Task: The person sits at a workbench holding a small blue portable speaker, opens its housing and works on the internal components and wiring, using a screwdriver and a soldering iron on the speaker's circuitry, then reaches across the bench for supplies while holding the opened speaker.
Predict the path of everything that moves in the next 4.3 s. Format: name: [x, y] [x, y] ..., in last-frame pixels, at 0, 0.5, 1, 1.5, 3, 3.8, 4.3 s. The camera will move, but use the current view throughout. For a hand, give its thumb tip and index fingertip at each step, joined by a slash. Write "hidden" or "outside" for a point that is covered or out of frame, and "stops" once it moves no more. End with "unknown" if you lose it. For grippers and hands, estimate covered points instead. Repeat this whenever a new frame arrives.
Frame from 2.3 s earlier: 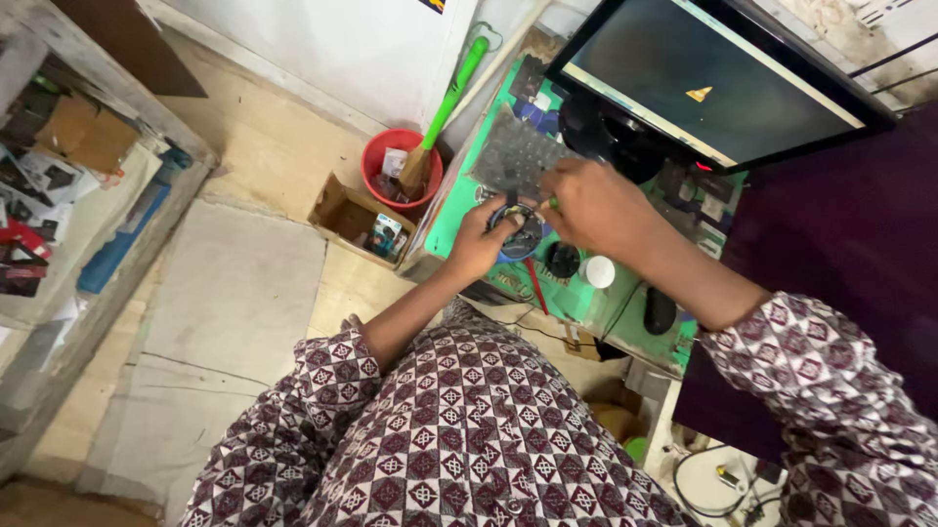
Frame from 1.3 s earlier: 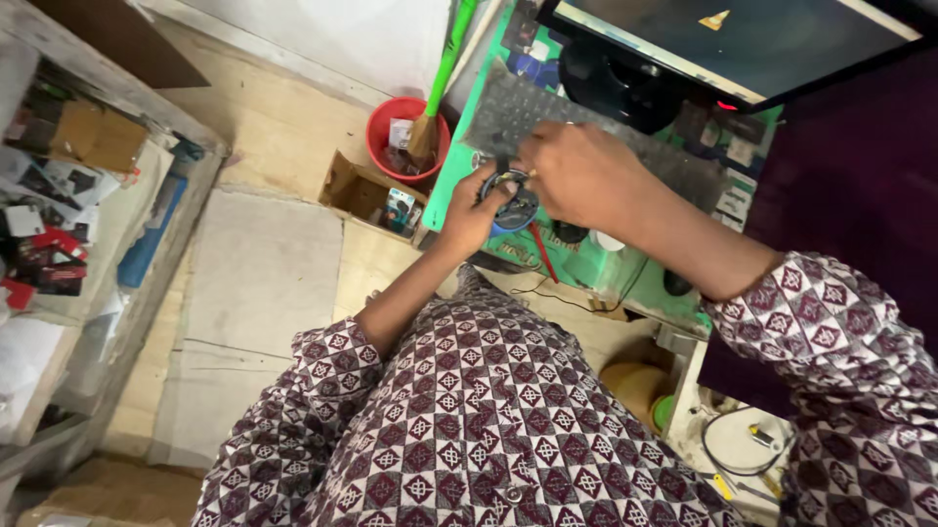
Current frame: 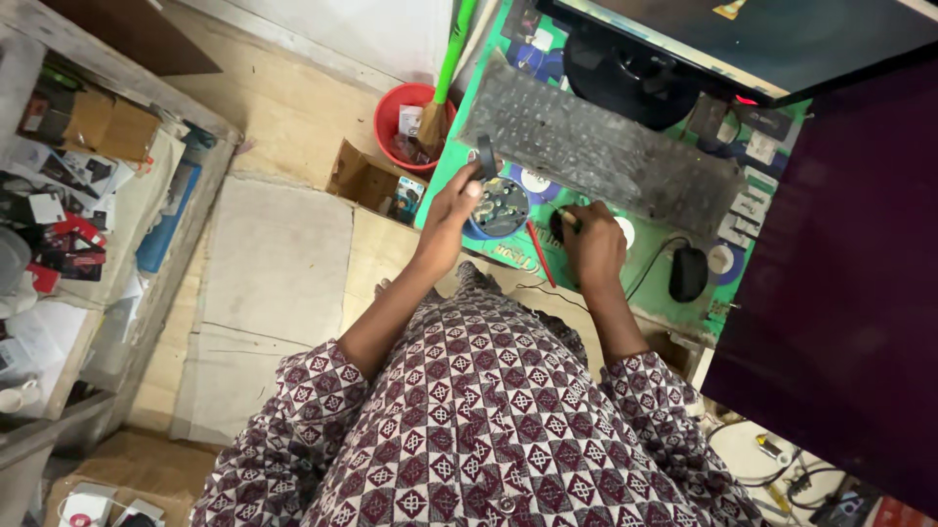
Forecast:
round blue portable speaker: [497, 208] [507, 205] [507, 205] [523, 198] [536, 193] [546, 193] [537, 197]
green-handled screwdriver: [569, 218] [574, 225] [579, 221] [613, 203] [578, 180] [543, 166] [541, 162]
left hand: [478, 184]/[486, 159] [407, 199]/[436, 184] [435, 216]/[446, 203] [502, 195]/[506, 159] [540, 178]/[537, 149] [546, 179]/[529, 134] [538, 178]/[530, 169]
right hand: [564, 216]/[566, 206] [573, 229]/[573, 218] [576, 226]/[575, 210] [598, 201]/[610, 192] [579, 189]/[583, 171] [547, 174]/[561, 157] [539, 176]/[553, 149]

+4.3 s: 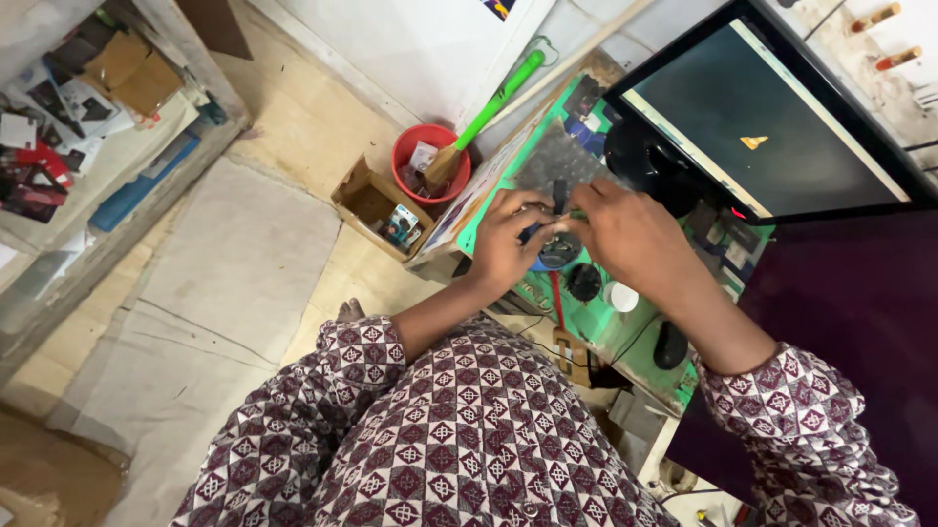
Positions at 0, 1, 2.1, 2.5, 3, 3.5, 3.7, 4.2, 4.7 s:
round blue portable speaker: [554, 246] [545, 246] [549, 250] [547, 250] [545, 247] [539, 245] [534, 242] [522, 243] [510, 240]
left hand: [555, 231]/[551, 220] [539, 231]/[535, 223] [552, 251]/[553, 218] [552, 251]/[552, 223] [551, 250]/[548, 216] [545, 249]/[542, 220] [541, 249]/[540, 220] [531, 250]/[530, 218] [523, 247]/[517, 212]
right hand: [564, 227]/[582, 207] [594, 227]/[603, 209] [556, 223]/[581, 219] [558, 229]/[579, 219] [554, 223]/[576, 220] [544, 219]/[568, 216] [542, 218]/[569, 217] [531, 224]/[554, 217] [527, 226]/[537, 211]

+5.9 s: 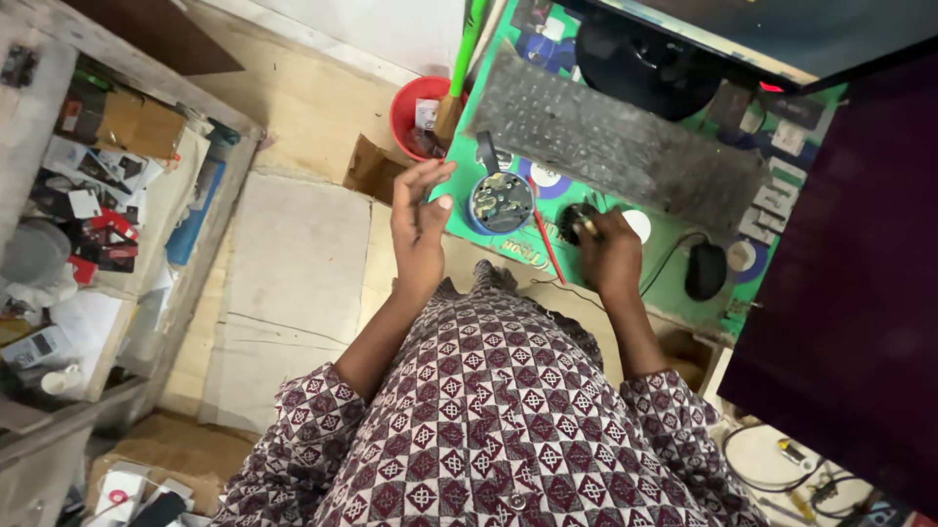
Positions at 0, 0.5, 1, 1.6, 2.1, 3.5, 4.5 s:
round blue portable speaker: [500, 203] [515, 196] [522, 196] [523, 195] [524, 193] [535, 190] [520, 207]
green-handled screwdriver: [589, 225] [575, 212] [574, 216] [583, 204] [617, 217] [577, 180] [648, 219]
left hand: [450, 195]/[435, 159] [527, 192]/[523, 158] [536, 192]/[537, 164] [534, 190]/[536, 164] [537, 187]/[549, 167] [548, 182]/[553, 159] [533, 201]/[544, 178]
right hand: [580, 226]/[589, 220] [552, 208]/[554, 201] [554, 208]/[558, 197] [560, 206]/[560, 195] [610, 220]/[615, 206] [572, 204]/[604, 193] [616, 217]/[635, 202]

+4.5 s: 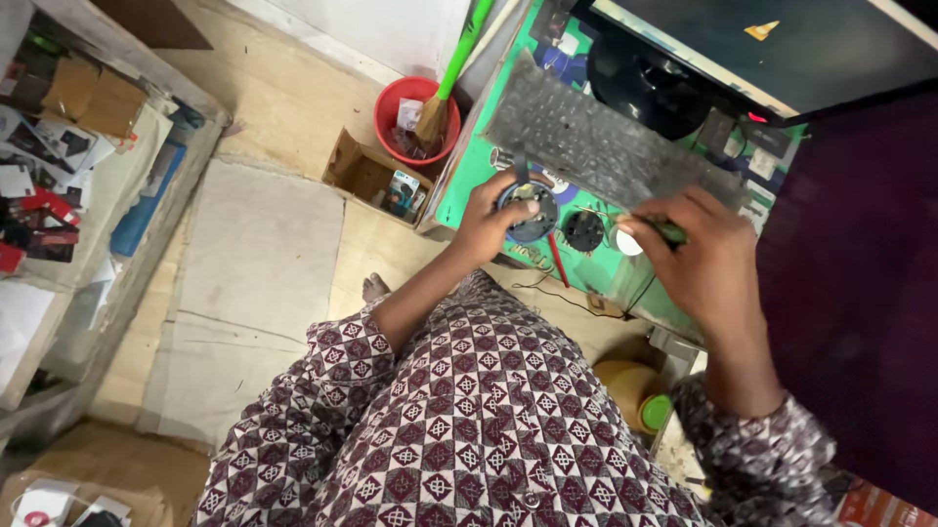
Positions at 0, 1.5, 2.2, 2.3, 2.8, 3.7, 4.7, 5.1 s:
green-handled screwdriver: [654, 228] [610, 268] [602, 259] [608, 260] [568, 244] [580, 248] [554, 277] [566, 281]
left hand: [534, 206]/[543, 185] [492, 209]/[491, 188] [487, 191]/[498, 166] [482, 191]/[491, 155] [445, 200]/[442, 161] [504, 251]/[515, 245] [480, 252]/[488, 249] [487, 254]/[495, 254]
right hand: [623, 225]/[642, 212] [592, 257]/[600, 251] [584, 251]/[592, 247] [589, 251]/[598, 247] [561, 247]/[567, 233] [562, 250]/[561, 250] [545, 280]/[550, 263] [557, 285]/[558, 267]

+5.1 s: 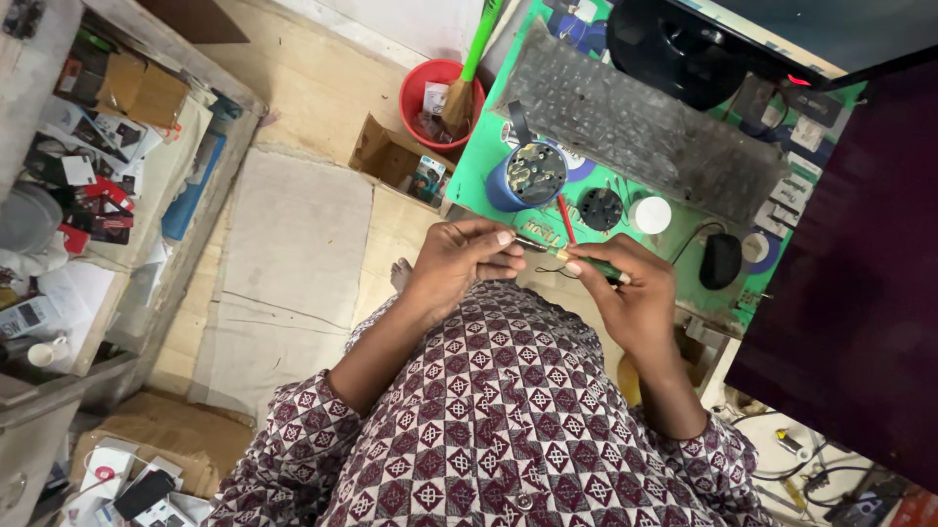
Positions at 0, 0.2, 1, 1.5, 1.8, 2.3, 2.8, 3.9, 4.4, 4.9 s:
green-handled screwdriver: [580, 261] [587, 262] [595, 245] [607, 227] [620, 245] [567, 248] [557, 255] [569, 243] [573, 244] [574, 250]
left hand: [502, 234]/[511, 235] [507, 240]/[517, 243] [518, 236]/[528, 241] [510, 223]/[530, 207] [507, 215]/[528, 181] [509, 235]/[537, 174] [502, 239]/[528, 199] [522, 206]/[520, 165] stops
right hand: [571, 265]/[573, 246] [575, 268]/[579, 247] [583, 248]/[602, 214] [591, 227]/[613, 192] [613, 234]/[635, 211] [536, 239]/[537, 225] [531, 247]/[535, 236] [532, 235]/[534, 232] stops

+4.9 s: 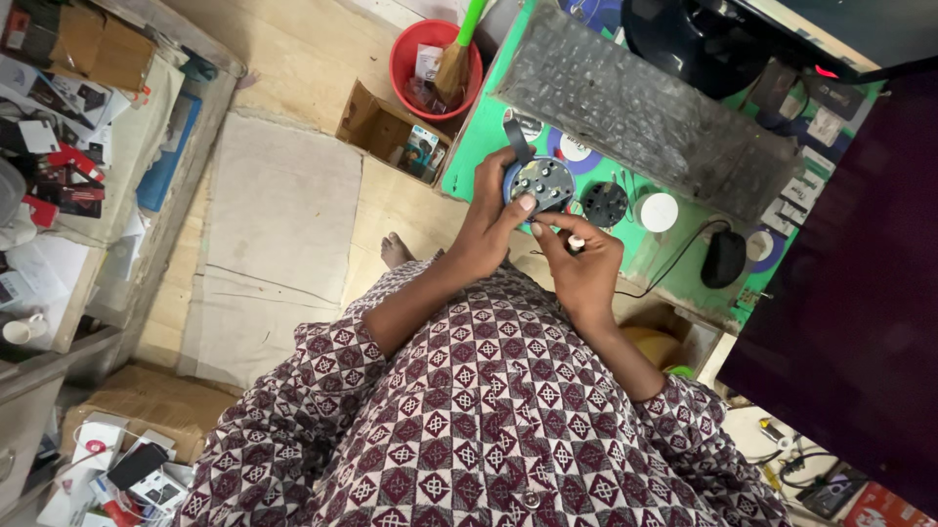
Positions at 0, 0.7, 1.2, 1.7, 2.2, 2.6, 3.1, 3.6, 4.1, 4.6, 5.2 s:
round blue portable speaker: [538, 189] [545, 199] [548, 198] [546, 190] [540, 183] [533, 170] [532, 169] [532, 162] stops
green-handled screwdriver: [573, 242] [587, 241] [591, 234] [586, 242] [584, 246] [610, 248] [585, 234] [590, 165] [578, 164] [579, 159] [558, 182]
left hand: [528, 196]/[521, 152] [537, 209]/[526, 158] [538, 207]/[527, 156] [538, 196]/[526, 151] [526, 189]/[519, 146] [521, 169]/[519, 131] [541, 201]/[508, 124] [535, 186]/[510, 127] stops
right hand: [537, 227]/[537, 221] [544, 233]/[545, 231] [543, 233]/[545, 231] [550, 225]/[545, 219] [555, 225]/[545, 211] [636, 227]/[634, 208] [577, 255]/[592, 196] [572, 175]/[638, 135] [564, 170]/[621, 137] [564, 168]/[622, 129] [545, 188]/[573, 167]

